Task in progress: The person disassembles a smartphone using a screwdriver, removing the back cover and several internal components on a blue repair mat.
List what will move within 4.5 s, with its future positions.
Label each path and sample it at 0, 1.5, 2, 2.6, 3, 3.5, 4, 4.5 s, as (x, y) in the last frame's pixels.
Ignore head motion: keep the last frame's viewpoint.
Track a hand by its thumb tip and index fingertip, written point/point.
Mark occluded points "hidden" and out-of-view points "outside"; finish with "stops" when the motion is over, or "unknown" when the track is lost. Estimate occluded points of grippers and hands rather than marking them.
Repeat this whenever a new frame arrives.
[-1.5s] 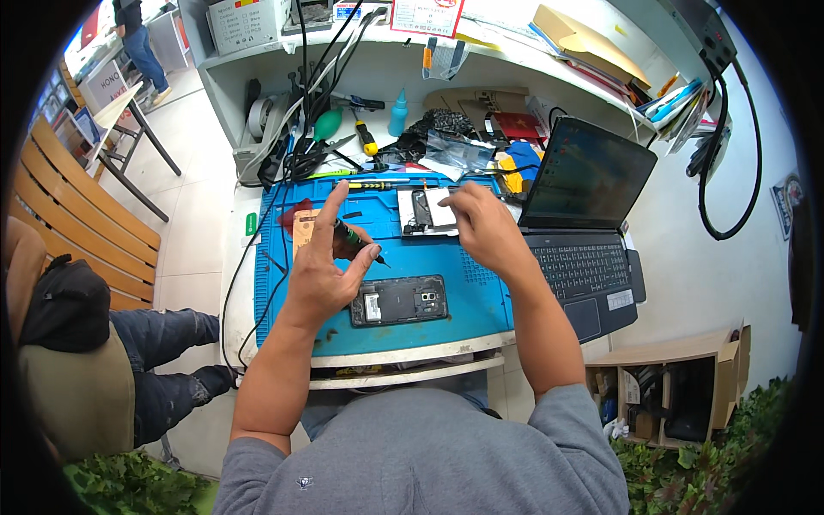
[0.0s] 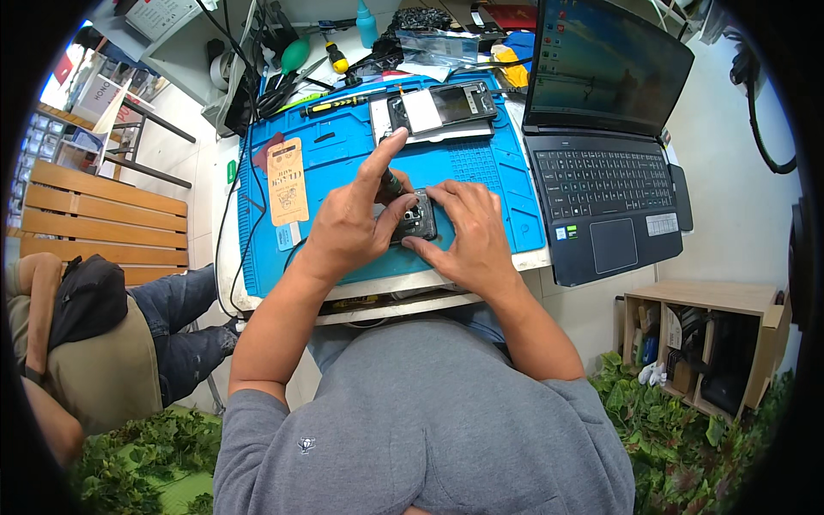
green and black screwdriver: (391, 184) (410, 187) (409, 190) (408, 190) (407, 187) (412, 198) (399, 186) (402, 190)
left hand: (408, 204)/(402, 134) (415, 207)/(437, 142) (417, 206)/(439, 145) (414, 205)/(434, 143) (414, 204)/(432, 141) (418, 214)/(443, 156) (416, 205)/(425, 143) (415, 207)/(424, 148)
right hand: (413, 244)/(431, 192) (438, 237)/(437, 228) (439, 243)/(436, 234) (427, 256)/(429, 248) (426, 274)/(428, 266) (510, 315)/(524, 316) (508, 214)/(508, 213) (510, 179)/(502, 170)

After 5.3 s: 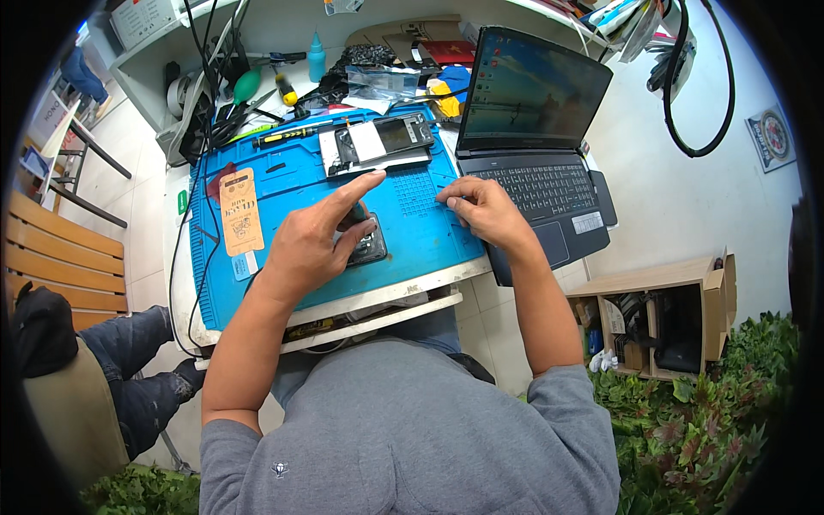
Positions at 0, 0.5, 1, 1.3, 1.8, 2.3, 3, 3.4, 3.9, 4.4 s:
green and black screwdriver: (358, 214) (357, 213) (357, 214) (357, 214) (356, 215) (366, 210) (366, 212) (353, 208) (305, 187) (309, 192)
left hand: (368, 230)/(378, 172) (367, 229)/(377, 173) (368, 230)/(379, 175) (369, 232)/(383, 174) (371, 233)/(393, 176) (370, 229)/(398, 172) (374, 233)/(396, 171) (371, 228)/(378, 162) (333, 194)/(302, 136) (338, 201)/(312, 140)
right hand: (446, 200)/(438, 200) (444, 203)/(436, 195) (441, 205)/(442, 197) (441, 204)/(441, 198) (409, 236)/(400, 230) (397, 246)/(393, 240) (390, 242)/(388, 235) (388, 239)/(387, 232) (366, 212)/(372, 209) (373, 173)/(368, 167)

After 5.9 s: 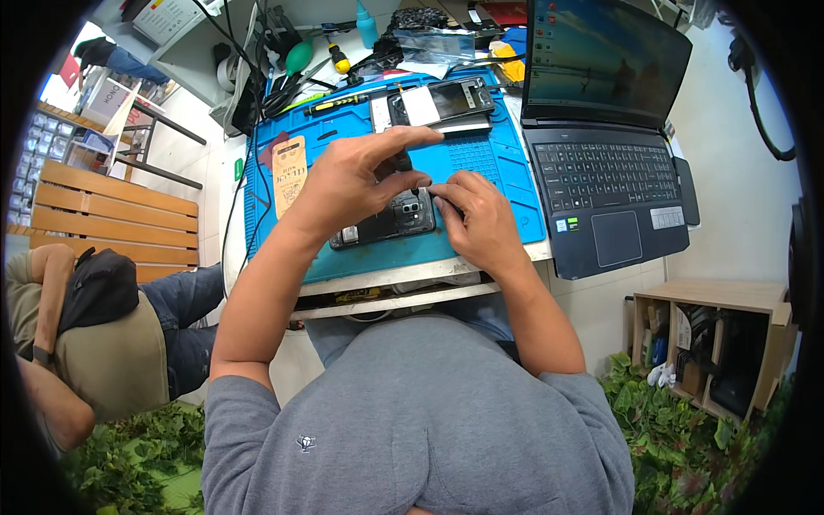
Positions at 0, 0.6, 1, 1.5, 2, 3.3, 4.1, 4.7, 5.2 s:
green and black screwdriver: (400, 161) (406, 170) (403, 172) (404, 169) (404, 174) (330, 160) (328, 161) (324, 156) (321, 152)
left hand: (415, 184)/(440, 131) (415, 190)/(449, 130) (416, 190)/(446, 138) (412, 188)/(440, 134) (421, 200)/(442, 132) (363, 168)/(325, 105) (361, 172)/(321, 104) (356, 167)/(315, 102) (352, 160)/(308, 100)
right hand: (441, 202)/(436, 194) (442, 203)/(436, 194) (442, 205)/(436, 195) (444, 206)/(438, 196) (442, 202)/(436, 192) (436, 200)/(437, 197) (435, 204)/(435, 192) (408, 136)/(416, 130) (395, 110)/(396, 105)

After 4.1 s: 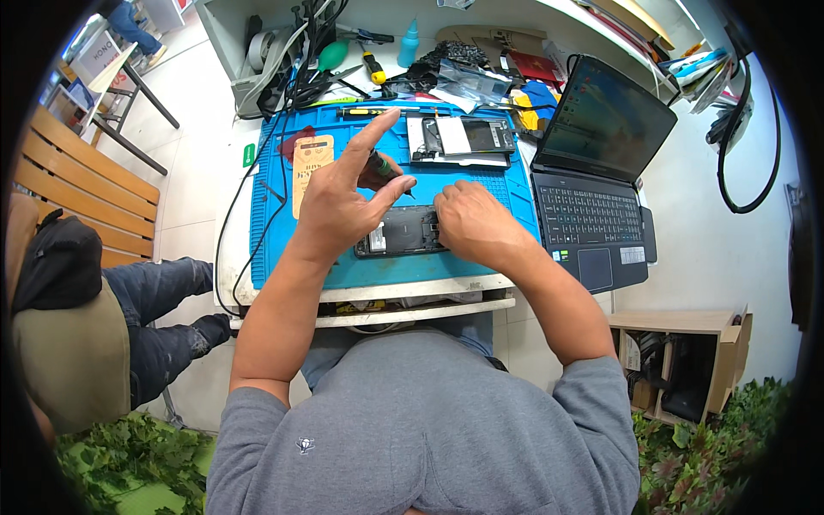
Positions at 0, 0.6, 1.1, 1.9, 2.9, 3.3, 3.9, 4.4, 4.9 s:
green and black screwdriver: (382, 167) (375, 161) (371, 157) (435, 176) (444, 182) (459, 177) (456, 177) (446, 174) (448, 177)
left hand: (407, 185)/(395, 110) (400, 179)/(383, 106) (397, 172)/(375, 102) (445, 193)/(454, 127) (445, 198)/(481, 161) (453, 191)/(505, 153) (457, 196)/(495, 159) (454, 192)/(489, 153) (453, 195)/(489, 150)
right hand: (447, 226)/(449, 216) (437, 160)/(443, 155) (429, 133)/(427, 127) (452, 225)/(453, 213) (459, 225)/(453, 213) (461, 225)/(454, 213) (462, 226)/(453, 213) (463, 223)/(453, 212) (458, 209)/(451, 203)

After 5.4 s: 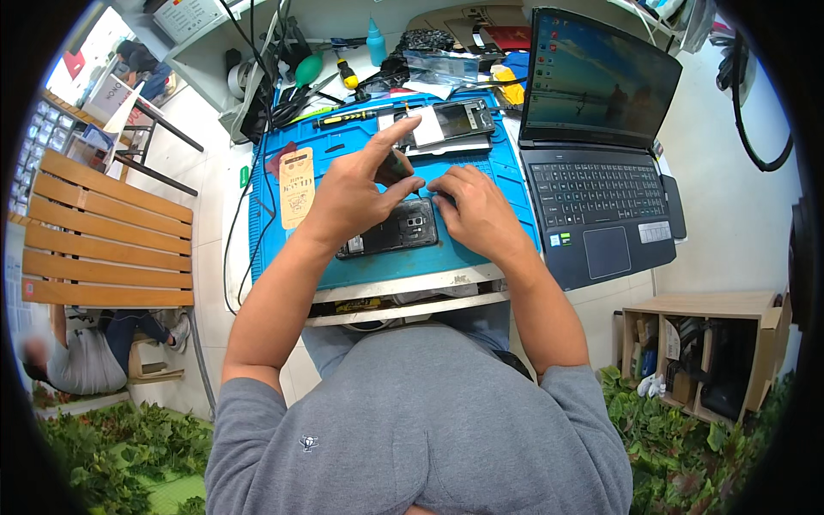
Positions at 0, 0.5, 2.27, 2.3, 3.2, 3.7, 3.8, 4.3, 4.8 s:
green and black screwdriver: (397, 165) (323, 151) (311, 166) (316, 176) (323, 234) (319, 263) (323, 268) (330, 273) (282, 228)
black smartphone without back cover: (388, 229) (388, 229) (374, 230) (376, 230) (378, 231) (378, 239) (382, 243) (388, 242) (370, 271)
black charging cable: hidden (310, 255) (310, 255) (310, 255) (297, 293) (297, 324) (297, 325) (301, 324) (285, 298)
left hand: (417, 188)/(419, 119) (360, 160)/(326, 100) (320, 179)/(320, 141) (322, 192)/(323, 158) (332, 245)/(330, 229) (326, 269)/(331, 253) (330, 274)/(334, 259) (337, 279)/(342, 265) (300, 230)/(293, 213)
right hand: (439, 200)/(435, 194) (433, 201)/(434, 201) (395, 248)/(386, 200) (398, 251)/(386, 202) (401, 250)/(388, 205) (406, 288)/(414, 239) (396, 316)/(404, 290) (390, 256)/(387, 277) (390, 282)/(389, 288)

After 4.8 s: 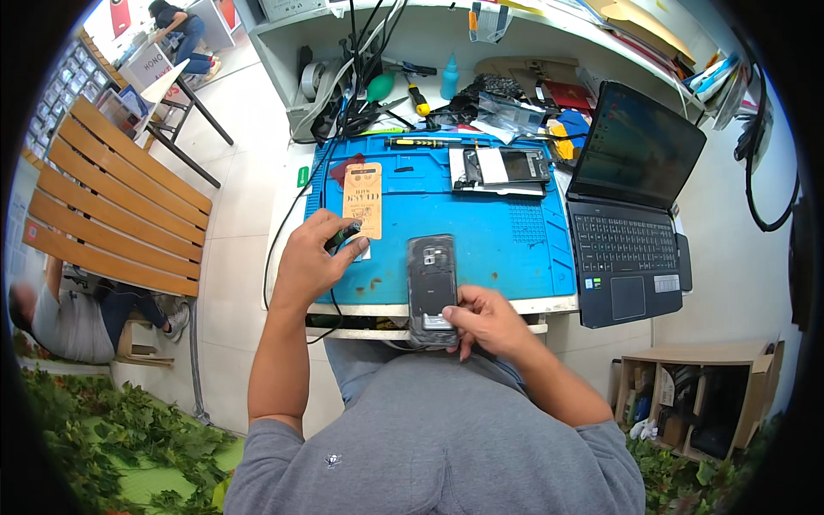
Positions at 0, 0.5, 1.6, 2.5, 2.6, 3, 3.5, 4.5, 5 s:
green and black screwdriver: (342, 236) (332, 222) (489, 193) (497, 204) (497, 206) (503, 215) (504, 212) (486, 196) (435, 151)
black smartphone without back cover: (433, 291) (445, 256) (446, 257) (448, 257) (447, 257) (447, 257) (440, 261) stops
left hand: (362, 242)/(355, 224) (349, 216)/(358, 208) (498, 207)/(486, 202) (502, 218)/(491, 209) (502, 221)/(491, 212) (506, 230)/(497, 219) (510, 225)/(497, 214) (500, 209)/(490, 206) (451, 162)/(446, 163)
right hand: (443, 305)/(438, 310) (477, 234)/(478, 230) (515, 223)/(501, 221) (523, 235)/(507, 232) (525, 236)/(509, 233) (527, 244)/(515, 242) (467, 267)/(474, 258) (455, 255)/(460, 243) (460, 246)/(464, 245)

